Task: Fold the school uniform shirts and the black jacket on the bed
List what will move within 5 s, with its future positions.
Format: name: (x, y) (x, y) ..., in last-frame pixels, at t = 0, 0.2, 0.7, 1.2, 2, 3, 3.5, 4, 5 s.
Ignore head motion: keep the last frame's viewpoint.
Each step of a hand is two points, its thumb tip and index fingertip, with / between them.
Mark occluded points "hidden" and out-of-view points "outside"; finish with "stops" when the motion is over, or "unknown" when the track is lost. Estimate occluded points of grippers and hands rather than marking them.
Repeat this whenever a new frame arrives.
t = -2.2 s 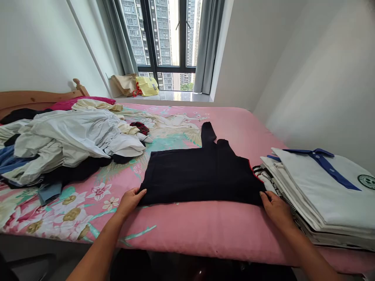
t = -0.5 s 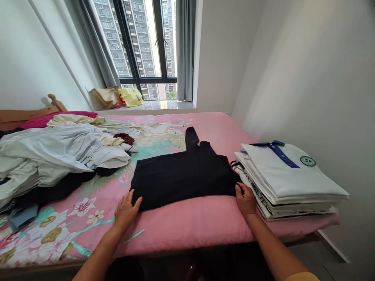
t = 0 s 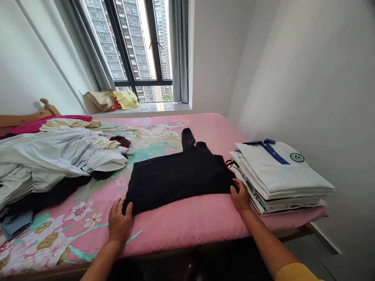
black jacket with red collar trim: (180, 176) (180, 177) (183, 174) (189, 173) (188, 172) (186, 177) (190, 170) (188, 172) (185, 177)
left hand: (131, 204)/(128, 197) (147, 211)/(148, 198) (162, 196)/(162, 190) (200, 157)/(197, 159) (195, 156)/(195, 156) (193, 158)/(192, 157) (204, 135)/(204, 137) unknown
right hand: (232, 186)/(233, 179) (233, 186)/(234, 179) (233, 183)/(234, 179) (235, 182)/(234, 178) (235, 180)/(233, 178) (205, 194)/(200, 180) (205, 194)/(199, 178) (204, 197)/(200, 184) (205, 199)/(203, 190)

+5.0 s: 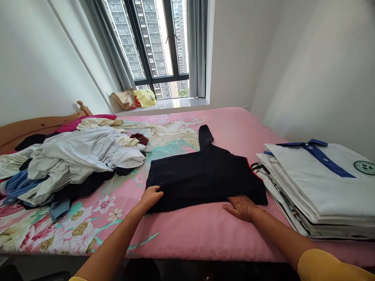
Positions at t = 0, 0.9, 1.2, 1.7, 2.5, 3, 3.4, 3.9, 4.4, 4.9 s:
left hand: (163, 193)/(162, 194) (160, 194)/(158, 190) (160, 195)/(158, 191) (157, 197)/(162, 195) (165, 207)/(162, 207) (153, 200)/(153, 207) (157, 218)/(163, 216) (161, 214)/(161, 206) (157, 211)/(162, 204) (146, 196)/(149, 200)
right hand: (225, 206)/(222, 195) (231, 199)/(232, 194) (207, 185)/(204, 177) (198, 189)/(200, 178) stops

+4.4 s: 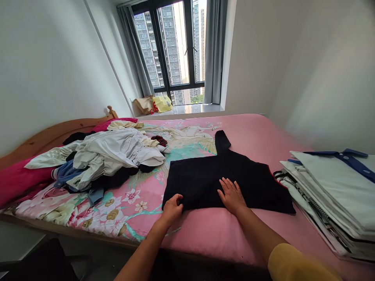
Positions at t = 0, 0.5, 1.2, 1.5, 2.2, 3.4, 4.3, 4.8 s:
left hand: (180, 205)/(184, 199) (171, 190)/(172, 195) (176, 194)/(174, 189) (176, 193)/(174, 191) (177, 190)/(174, 195) (179, 181)/(174, 189) (193, 190)/(196, 183) (198, 202)/(190, 188)

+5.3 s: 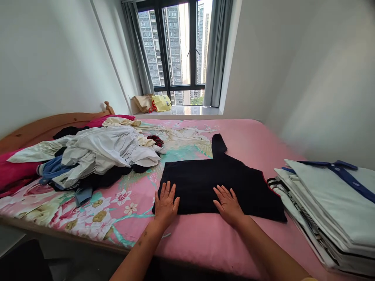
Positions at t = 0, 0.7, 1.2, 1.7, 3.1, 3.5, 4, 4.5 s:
black jacket with red collar trim: (212, 185) (212, 185) (212, 185) (212, 185) (212, 185) (212, 185) (205, 189) (215, 214)
left hand: (177, 197)/(175, 185) (198, 199)/(195, 185) (175, 211)/(188, 200) (166, 206)/(179, 197) (181, 206)/(181, 193) (189, 190)/(188, 179) (187, 191)/(187, 179) (191, 190)/(189, 181)
right hand: (214, 200)/(213, 188) (230, 193)/(234, 182) (270, 224)/(253, 202) (272, 212)/(256, 200) (233, 201)/(229, 198) (234, 157)/(235, 156) (218, 146)/(219, 146) (223, 239)/(215, 226)

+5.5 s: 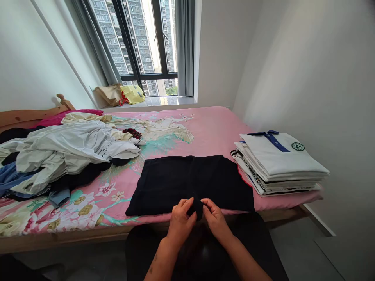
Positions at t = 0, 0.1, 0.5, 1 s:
left hand: (194, 211)/(196, 202) (193, 210)/(196, 206) (189, 216)/(186, 198) (185, 207)/(189, 198)
right hand: (202, 204)/(197, 204) (204, 202)/(200, 202) (208, 199)/(204, 200) (203, 199)/(200, 196)

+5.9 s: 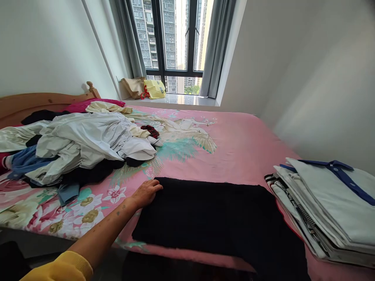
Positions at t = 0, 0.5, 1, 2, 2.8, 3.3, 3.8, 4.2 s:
black jacket with red collar trim: (218, 219) (212, 217) (212, 217) (212, 217) (214, 213) (217, 209) (221, 207) (225, 207)
left hand: (154, 191)/(163, 189) (169, 189)/(174, 181) (176, 193)/(179, 183) (165, 188)/(170, 181) (177, 180)/(177, 173) (190, 186)/(189, 176) (224, 214)/(230, 207) (229, 209)/(228, 203)

